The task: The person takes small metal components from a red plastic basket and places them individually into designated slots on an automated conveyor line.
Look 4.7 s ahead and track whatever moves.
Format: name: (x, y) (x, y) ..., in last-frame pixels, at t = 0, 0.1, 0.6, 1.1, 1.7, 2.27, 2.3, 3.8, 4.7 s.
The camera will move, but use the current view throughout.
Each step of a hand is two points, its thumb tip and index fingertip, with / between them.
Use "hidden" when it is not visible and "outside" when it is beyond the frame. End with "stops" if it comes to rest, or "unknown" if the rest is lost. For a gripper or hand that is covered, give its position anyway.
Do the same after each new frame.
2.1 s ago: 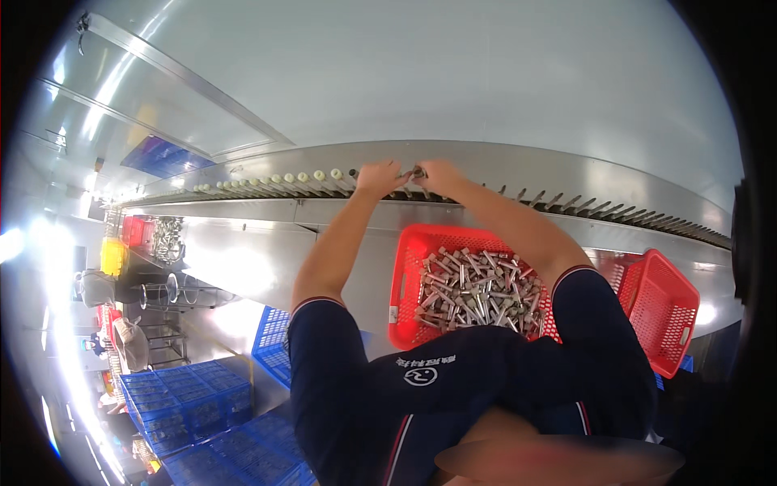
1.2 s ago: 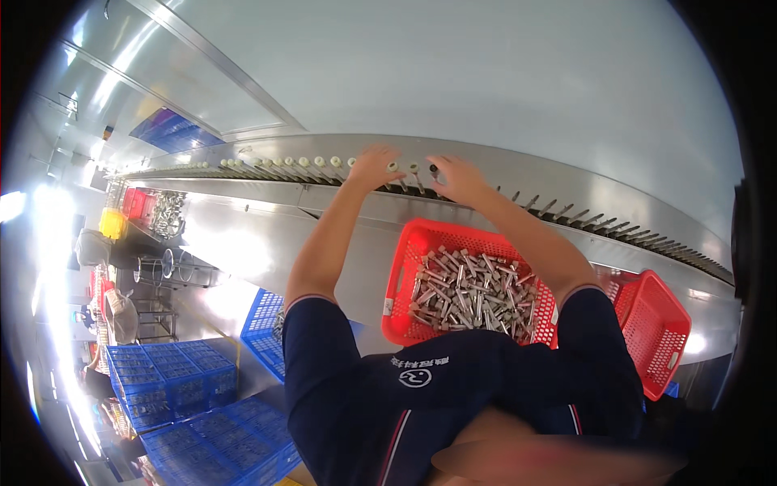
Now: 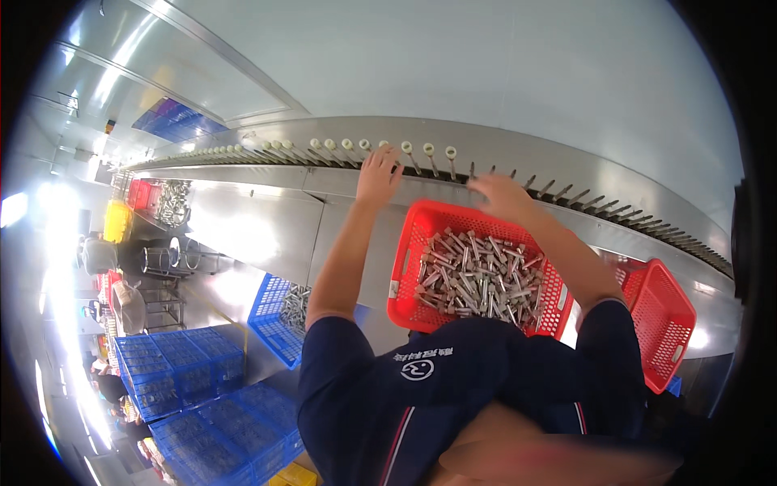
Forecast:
red plastic basket of metal components: (478, 272) (478, 272) (478, 272) (478, 272) (478, 272) (427, 260) (420, 259) (391, 253) (391, 253)
left hand: (406, 168)/(400, 152) (420, 152)/(416, 137) (461, 180)/(450, 165) (421, 169)/(415, 152) (454, 233)/(445, 221) (378, 261)/(372, 242) (369, 257)/(364, 240) (382, 229)/(387, 212) (372, 176)/(376, 154)
right hand: (480, 207)/(471, 187) (455, 169)/(454, 151) (484, 183)/(486, 171) (453, 161)/(456, 141) (471, 191)/(486, 189) (421, 145)/(428, 128) (425, 148)/(433, 134) (428, 203)/(432, 193) (408, 191)/(406, 170)

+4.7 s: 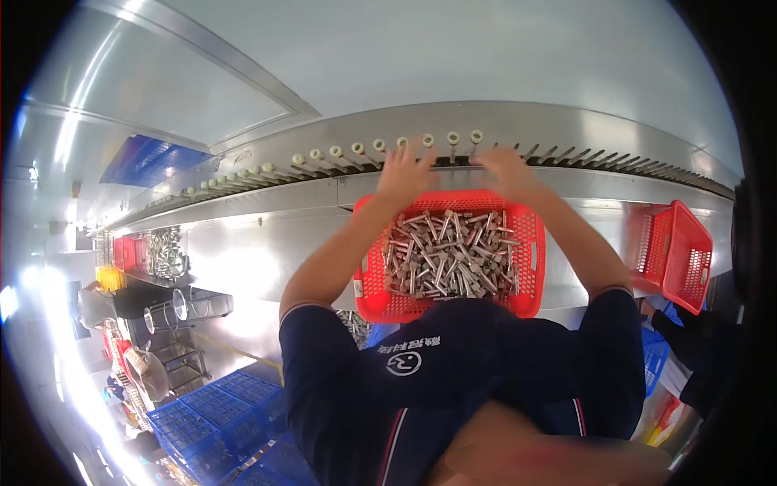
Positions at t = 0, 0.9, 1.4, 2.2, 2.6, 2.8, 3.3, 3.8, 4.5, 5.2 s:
handful of metal components: hidden hidden hidden hidden (400, 147) (409, 127) hidden hidden hidden hidden
handful of metal components: hidden hidden hidden hidden (425, 142) (451, 120) hidden hidden hidden hidden
left hand: (439, 179)/(439, 152) (422, 149)/(417, 133) (450, 221)/(450, 191) (422, 240)/(422, 212) (406, 158)/(402, 138) (415, 147)/(407, 136) (388, 165)/(373, 146) (405, 191)/(401, 163) (412, 222)/(415, 195) (363, 140)/(358, 135)
right hand: (482, 189)/(476, 166) (448, 158)/(445, 129) (482, 214)/(479, 191) (459, 237)/(456, 220) (422, 149)/(427, 132) (433, 134)/(449, 128) (401, 156)/(399, 129) (427, 208)/(423, 189) (449, 237)/(447, 225) (366, 138)/(376, 126)

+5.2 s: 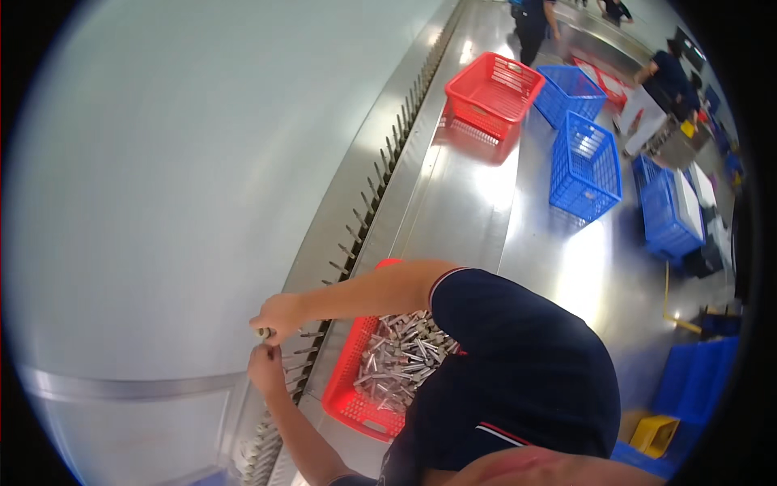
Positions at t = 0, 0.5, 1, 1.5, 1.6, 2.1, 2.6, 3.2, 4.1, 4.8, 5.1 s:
left hand: (282, 352)/(277, 352) (299, 346)/(281, 342) (363, 379)/(339, 362) (289, 357)/(281, 358) (300, 373)/(291, 371) (288, 387)/(276, 386) (343, 429)/(319, 415) (263, 408)/(262, 409) (277, 406)/(269, 404) (277, 423)/(264, 425) (260, 421)/(261, 428)
right hand: (279, 350)/(275, 335) (347, 346)/(303, 338) (364, 344)/(344, 335) (283, 346)/(282, 333) (305, 362)/(301, 350) (293, 385)/(279, 375) (366, 399)/(346, 392) (286, 393)/(284, 382) (279, 394)/(273, 386) (286, 418)/(271, 408) (288, 403)/(284, 391)

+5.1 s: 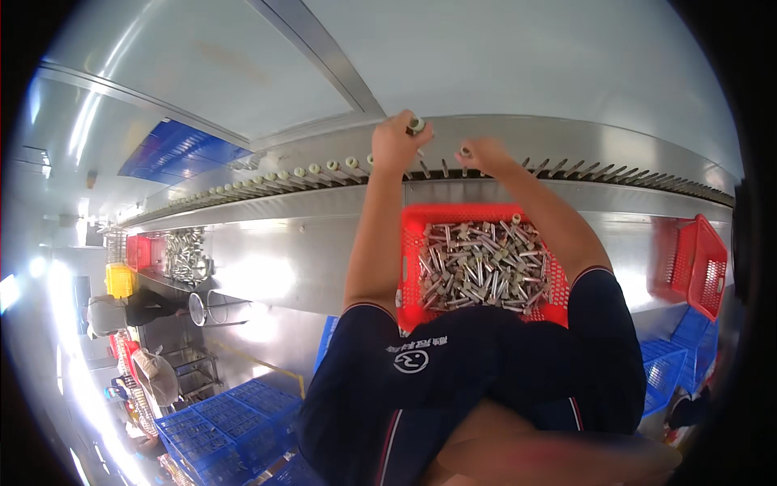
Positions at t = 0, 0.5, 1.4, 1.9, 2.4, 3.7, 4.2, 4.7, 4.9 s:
handful of metal components: hidden hidden hidden hidden hidden (444, 204) (398, 152) hidden hidden
handful of metal components: hidden hidden hidden hidden hidden (505, 183) (414, 151) hidden hidden
left hand: (434, 133)/(416, 137) (438, 240)/(437, 215) (453, 200)/(448, 171) (421, 149)/(415, 138) (419, 176)/(408, 148) (452, 210)/(443, 193) (402, 156)/(396, 142) (416, 215)/(412, 181) (380, 163)/(370, 140)
right hand: (455, 158)/(466, 148) (484, 240)/(476, 217) (480, 215)/(474, 191) (447, 151)/(455, 142) (475, 190)/(477, 148) (488, 186)/(493, 171) (409, 156)/(417, 139) (477, 232)/(469, 201) (413, 170)/(410, 143)

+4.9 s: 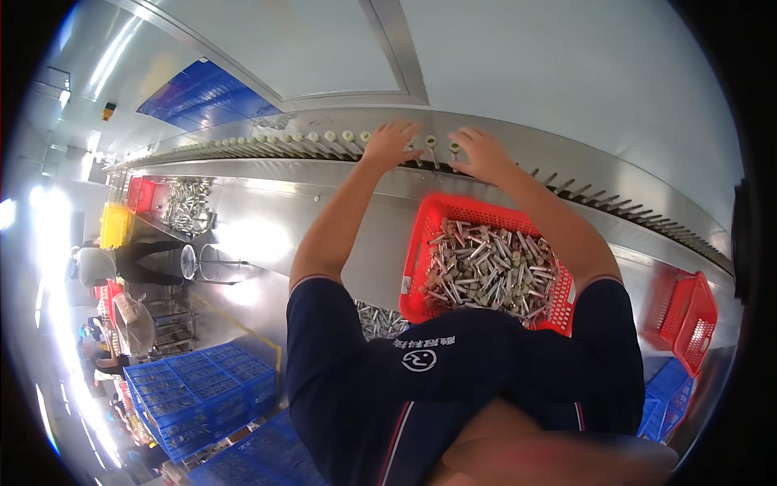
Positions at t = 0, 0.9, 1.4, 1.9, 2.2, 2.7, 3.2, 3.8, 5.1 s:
left hand: (424, 154)/(419, 129) (428, 149)/(422, 126) (469, 224)/(470, 204) (432, 155)/(428, 129) (441, 161)/(431, 142) (456, 163)/(449, 156) (451, 156)/(447, 135) (470, 248)/(467, 229) (415, 266)/(394, 248)
right hand: (455, 168)/(457, 142) (439, 155)/(439, 134) (481, 179)/(490, 181) (442, 157)/(445, 132) (442, 158)/(442, 136) (489, 193)/(495, 178) (485, 150)/(495, 149) (482, 251)/(483, 244) (500, 177)/(506, 166)

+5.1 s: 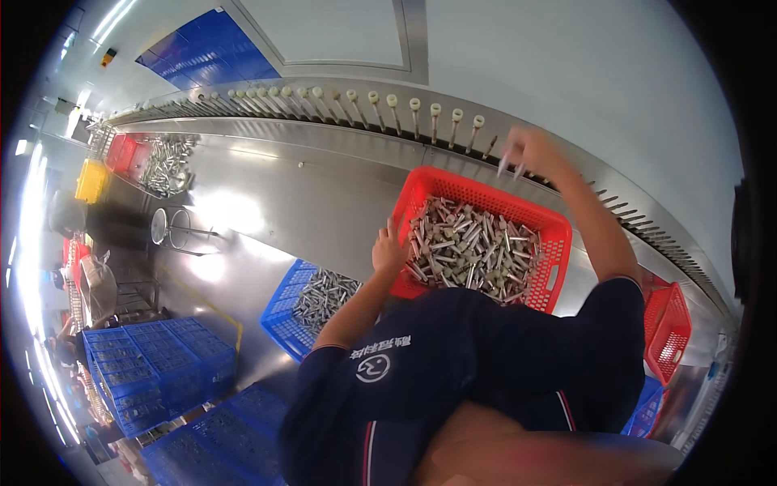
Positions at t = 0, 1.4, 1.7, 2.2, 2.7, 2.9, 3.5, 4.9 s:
handful of metal components: hidden hidden (522, 118) (504, 123) (499, 131) hidden hidden hidden
right hand: (502, 156)/(507, 148) (484, 157)/(489, 136) (512, 119)/(518, 121) (498, 124)/(506, 122) (488, 129)/(499, 120) (514, 116)/(525, 119) (512, 128)/(523, 125) (516, 172)/(520, 166)

